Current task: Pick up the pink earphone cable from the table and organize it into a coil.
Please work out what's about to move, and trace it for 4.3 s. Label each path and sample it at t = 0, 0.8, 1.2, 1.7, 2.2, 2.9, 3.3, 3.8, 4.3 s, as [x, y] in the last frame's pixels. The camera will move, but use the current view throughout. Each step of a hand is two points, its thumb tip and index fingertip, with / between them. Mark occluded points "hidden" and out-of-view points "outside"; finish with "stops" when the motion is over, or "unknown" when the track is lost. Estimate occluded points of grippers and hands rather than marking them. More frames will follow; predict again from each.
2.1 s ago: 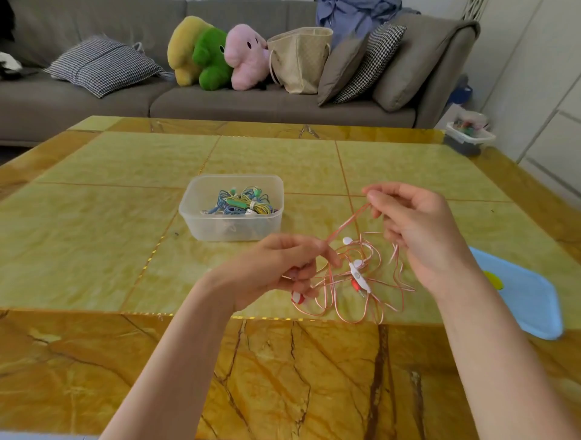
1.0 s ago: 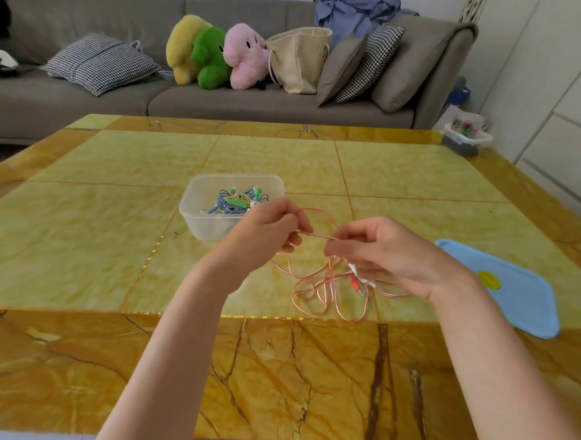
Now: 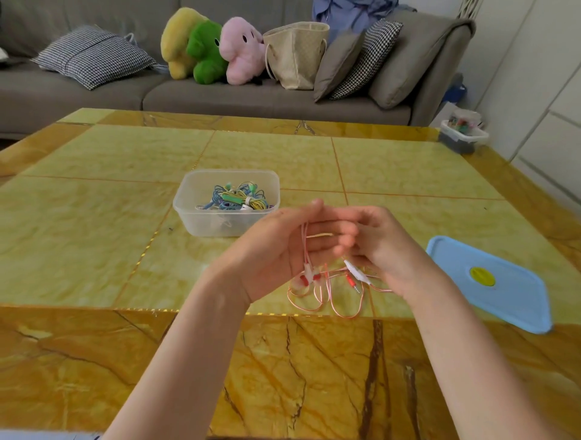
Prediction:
pink earphone cable: [327, 279] [334, 272] [329, 272] [299, 251] [317, 256] [326, 267] [329, 254] [299, 235] [318, 264]
left hand: [331, 201]/[367, 218] [320, 205]/[347, 228] [334, 200]/[381, 206] [221, 158]/[255, 141] [281, 160]/[300, 135] [308, 198]/[321, 184] [341, 214]/[370, 240] [278, 163]/[303, 141] [325, 234]/[347, 249]
right hand: [325, 223]/[313, 232] [348, 201]/[333, 211] [329, 213]/[334, 244] [319, 228]/[316, 249] [312, 220]/[323, 254] [328, 227]/[319, 220] [345, 203]/[353, 193] [299, 232]/[301, 256] [329, 229]/[327, 228]

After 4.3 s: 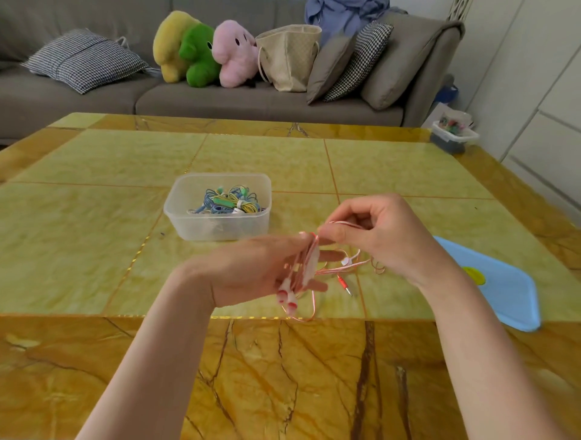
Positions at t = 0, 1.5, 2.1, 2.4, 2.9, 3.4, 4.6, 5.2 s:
pink earphone cable: [307, 268] [316, 263] [295, 222] [264, 211] [314, 272] [290, 199] [311, 242] [260, 200]
left hand: [314, 237]/[337, 252] [326, 235]/[356, 257] [284, 179]/[322, 161] [248, 167]/[268, 149] [327, 248]/[352, 251] [276, 166]/[312, 141] [322, 205]/[369, 196] [251, 169]/[271, 150]
right hand: [316, 232]/[315, 231] [324, 226]/[324, 225] [301, 233]/[296, 248] [297, 242]/[301, 269] [329, 230]/[332, 235] [304, 225]/[301, 252] [310, 226]/[307, 238] [298, 245]/[292, 254]

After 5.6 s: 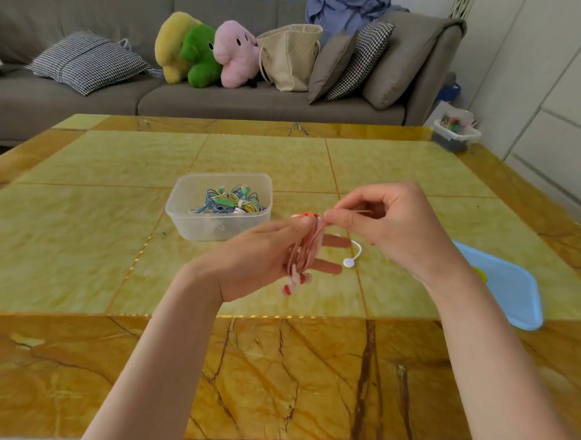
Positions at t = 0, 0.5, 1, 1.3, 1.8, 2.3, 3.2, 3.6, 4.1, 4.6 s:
pink earphone cable: [307, 247] [312, 235] [291, 230] [289, 236] [297, 237] [308, 226] [318, 230] [306, 208] [327, 213] [337, 221]
left hand: [317, 217]/[345, 224] [314, 196]/[369, 189] [298, 188]/[339, 186] [303, 196]/[349, 204] [315, 206]/[338, 260] [330, 245]/[325, 242] [319, 195]/[329, 224] [283, 171]/[294, 197] [312, 199]/[321, 217] [327, 223]/[340, 243]
right hand: [319, 217]/[324, 218] [304, 213]/[302, 227] [299, 220]/[298, 241] [298, 231]/[286, 231] [310, 234]/[296, 229] [322, 224]/[316, 220] [328, 212]/[320, 211] [312, 228]/[314, 220] [341, 193]/[341, 195] [344, 190]/[343, 196]

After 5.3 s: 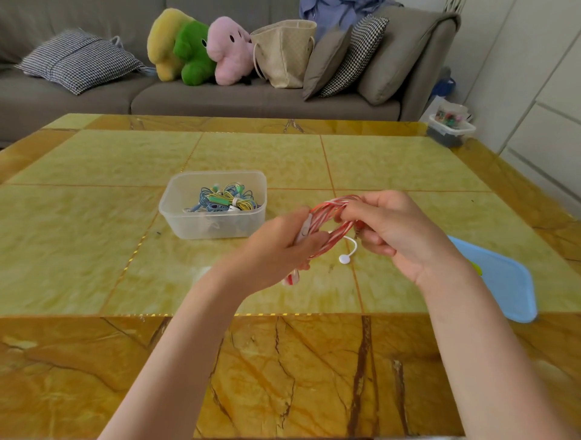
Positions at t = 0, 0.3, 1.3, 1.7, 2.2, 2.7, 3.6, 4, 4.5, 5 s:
pink earphone cable: [323, 225] [329, 221] [325, 209] [303, 222] [314, 218] [306, 222] [295, 232] [310, 223] [301, 210] [301, 225]
left hand: [327, 229]/[320, 240] [330, 223]/[332, 239] [326, 213]/[325, 242] [308, 220]/[309, 247] [314, 220]/[312, 244] [304, 211]/[321, 227] [297, 231]/[304, 249] [313, 220]/[321, 244] [300, 212]/[305, 236] [305, 217]/[318, 242]
right hand: [337, 214]/[333, 219] [338, 206]/[334, 205] [321, 208]/[322, 202] [327, 216]/[315, 204] [336, 201]/[332, 200] [309, 214]/[315, 218] [357, 245]/[356, 255] [313, 229]/[304, 223] [304, 219]/[294, 212] [323, 221]/[302, 208]

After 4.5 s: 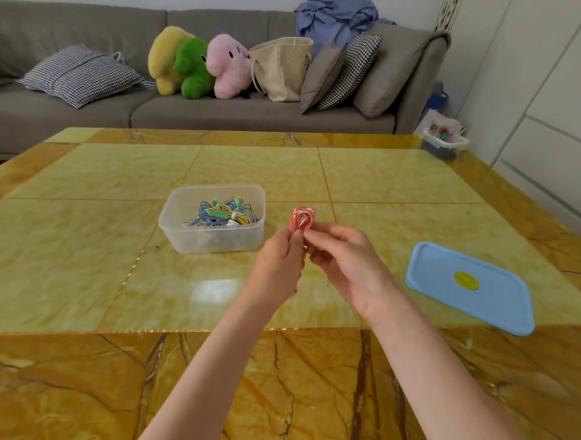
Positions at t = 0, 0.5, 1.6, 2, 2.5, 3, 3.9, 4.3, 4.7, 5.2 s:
pink earphone cable: [300, 225] [300, 239] [285, 230] [307, 274] [317, 273] [326, 271] [275, 259] [258, 273] [274, 269] [259, 274]
white magnetic cable tie: hidden hidden [290, 240] [311, 256] [318, 257] [316, 254] [269, 245] [265, 264] [277, 261] [259, 268]
left hand: [298, 227]/[303, 251] [303, 232]/[317, 257] [283, 226]/[282, 234] [315, 264]/[317, 259] [320, 263]/[320, 269] [329, 258]/[327, 265] [279, 237]/[283, 251] [269, 254]/[273, 273] [275, 262]/[285, 267] [264, 262]/[267, 251]
right hand: [303, 234]/[293, 227] [321, 235]/[300, 223] [305, 247]/[302, 247] [305, 251]/[302, 255] [312, 250]/[312, 251] [320, 252]/[326, 257] [286, 245]/[284, 248] [264, 261]/[267, 263] [275, 254]/[275, 256] [261, 263]/[267, 258]

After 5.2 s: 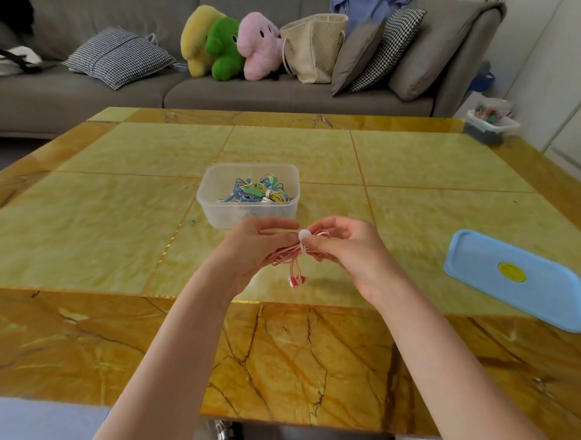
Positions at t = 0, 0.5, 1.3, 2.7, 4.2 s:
pink earphone cable: [295, 249] [299, 243] [285, 256] [312, 247] [302, 230]
white magnetic cable tie: [304, 239] [307, 229] [293, 241] [312, 235] [307, 217]
left hand: [300, 239]/[302, 228] [303, 236]/[306, 237] [292, 251]/[292, 249] [311, 229]/[310, 229] [301, 208]/[305, 207]
right hand: [297, 238]/[304, 234] [300, 229]/[310, 223] [287, 240]/[302, 231] [310, 236]/[311, 220] [314, 220]/[315, 216]

